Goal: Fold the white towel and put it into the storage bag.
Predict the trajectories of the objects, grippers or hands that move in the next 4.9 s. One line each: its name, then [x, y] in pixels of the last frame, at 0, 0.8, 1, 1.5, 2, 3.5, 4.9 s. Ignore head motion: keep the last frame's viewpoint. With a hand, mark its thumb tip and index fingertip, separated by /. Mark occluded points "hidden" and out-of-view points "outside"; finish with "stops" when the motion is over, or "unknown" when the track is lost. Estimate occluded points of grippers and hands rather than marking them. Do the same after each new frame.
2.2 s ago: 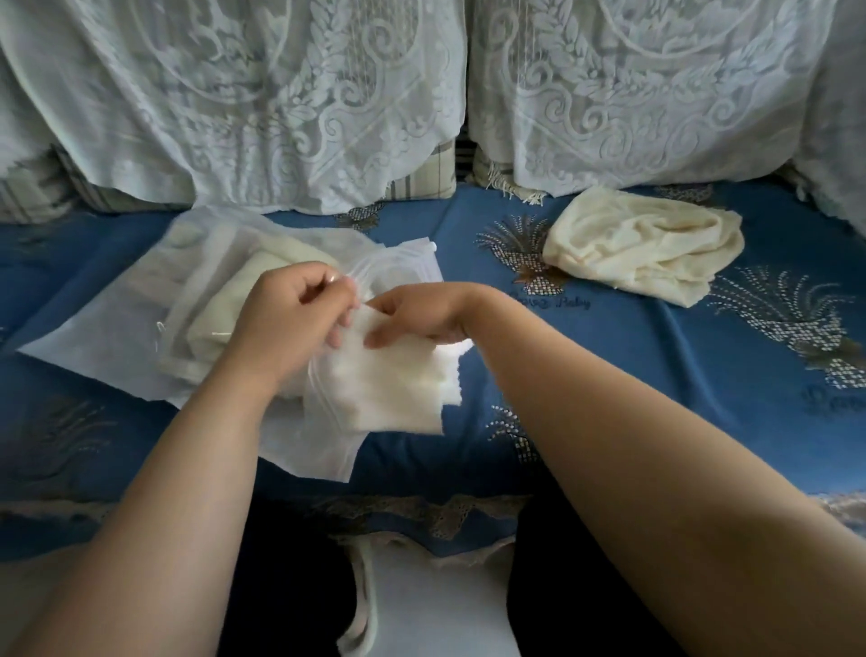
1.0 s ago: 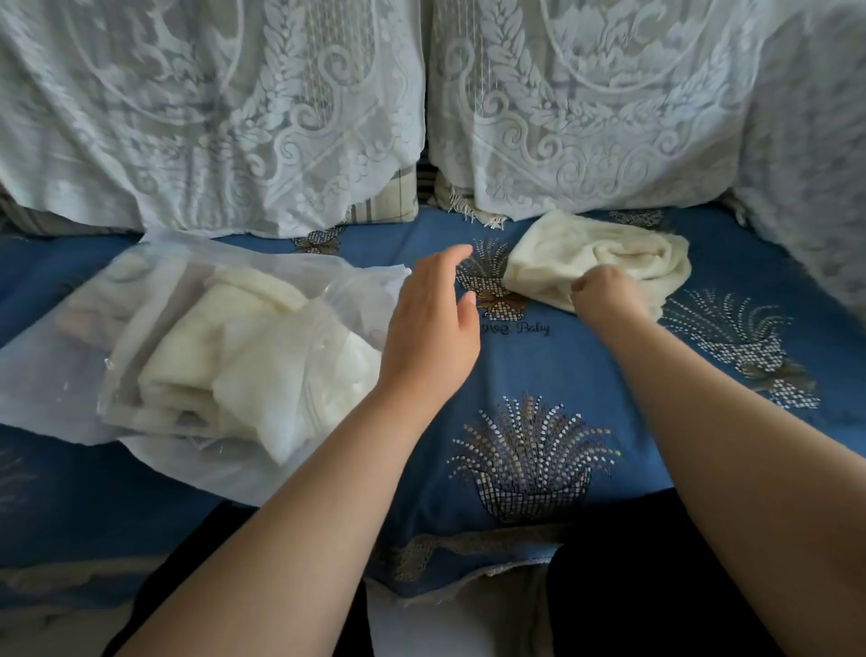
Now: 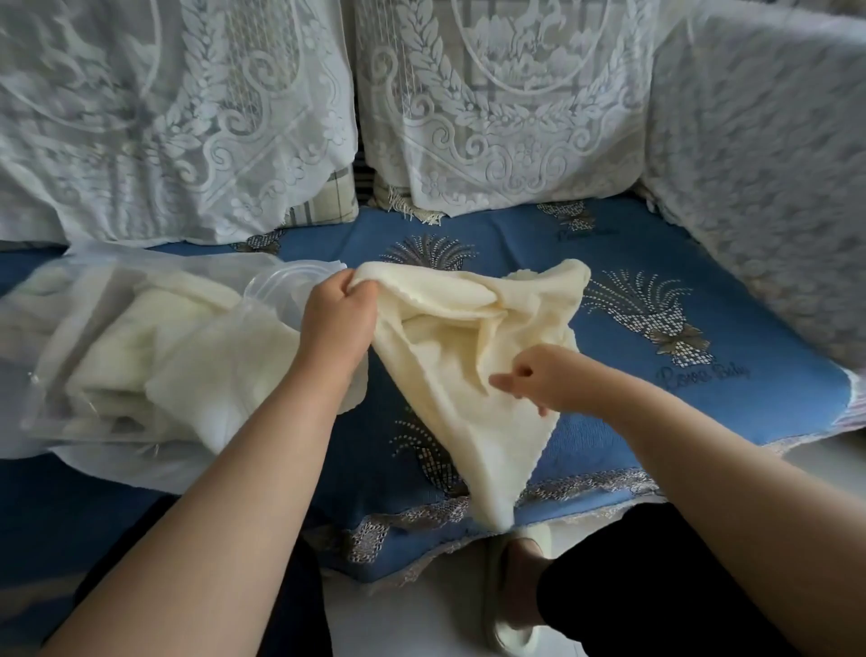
white towel: [474, 366] [440, 363] [432, 368] [408, 368] [390, 368] [529, 195] [427, 299]
translucent zip storage bag: [169, 366] [169, 366] [169, 366] [169, 366] [169, 366] [169, 366] [34, 393]
left hand: [366, 287]/[385, 288] [361, 287]/[387, 301] [352, 309]/[373, 297] [312, 240]/[330, 246] [246, 239]/[261, 264] [291, 166]/[325, 172] [273, 309]/[264, 335]
right hand: [487, 382]/[518, 400] [498, 232]/[560, 172] [500, 326]/[513, 336] [409, 302]/[415, 329] [436, 289]/[417, 297] [771, 147]/[756, 156] [458, 283]/[451, 247]

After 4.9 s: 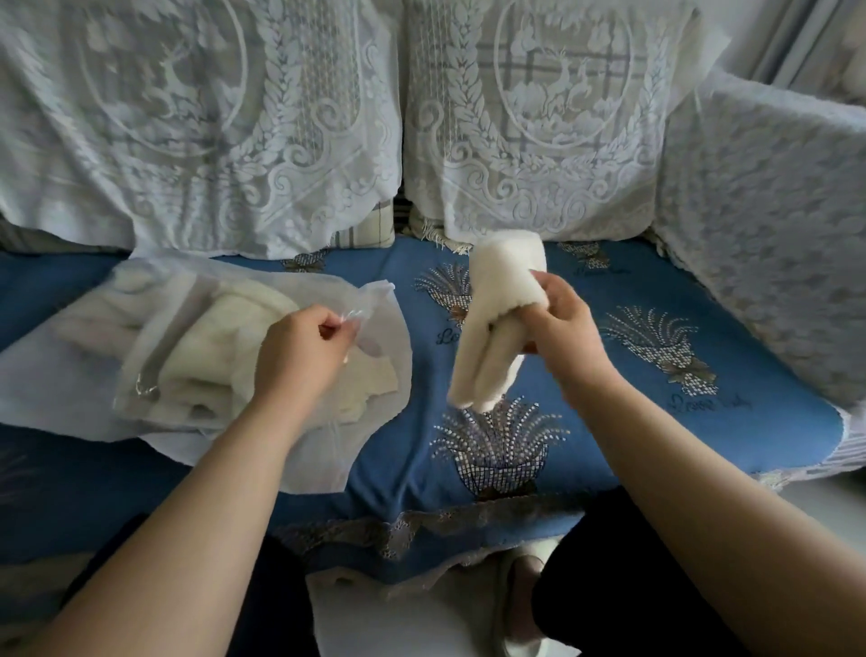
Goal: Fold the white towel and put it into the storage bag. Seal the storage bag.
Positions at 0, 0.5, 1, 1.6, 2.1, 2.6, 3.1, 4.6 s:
white towel: [497, 316] [369, 364] [343, 391] [291, 330] [294, 359] stops
translucent zip storage bag: [216, 363] [200, 358] [205, 357] [216, 356] [221, 370] [240, 369] [259, 355] [296, 347]
left hand: [353, 318]/[343, 338] [342, 306]/[345, 322] [330, 316]/[326, 332] [351, 342]/[358, 339] [377, 381]/[374, 389] [390, 398]/[406, 387] [416, 299]/[418, 269] [424, 255]/[411, 266]
right hand: [514, 305]/[508, 276] [361, 344]/[340, 338] [343, 406]/[330, 362] [347, 384]/[339, 387] [367, 308]/[365, 308] [399, 332]/[404, 342] [431, 318]/[430, 317] [417, 340]/[418, 342]

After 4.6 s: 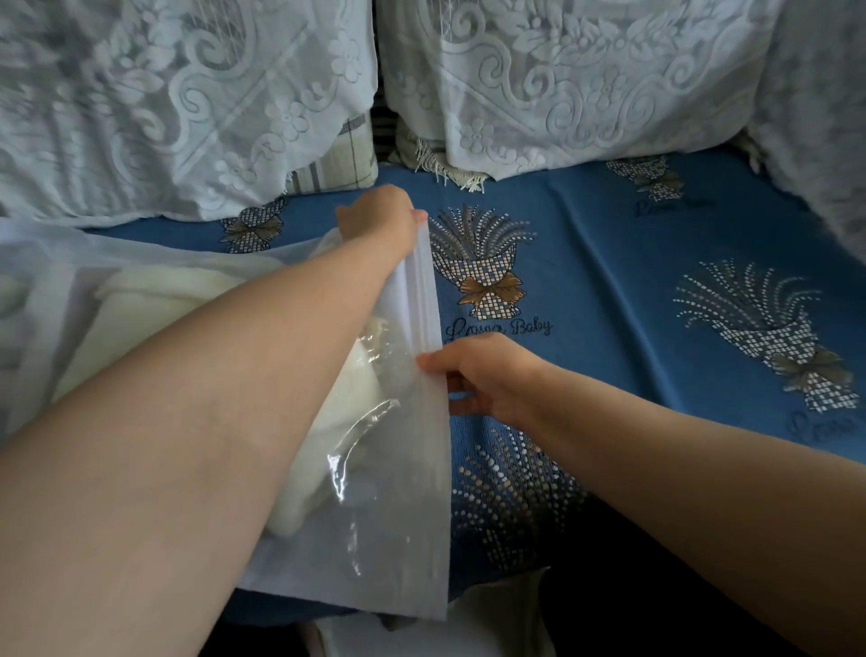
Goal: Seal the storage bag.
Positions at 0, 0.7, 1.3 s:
translucent zip storage bag: [230, 393] [195, 405] [172, 426]
left hand: [420, 208]/[402, 223] [427, 347]/[422, 355] [458, 346]/[445, 350]
right hand: [415, 363]/[417, 364] [413, 368]/[429, 389] [441, 506]/[453, 518]

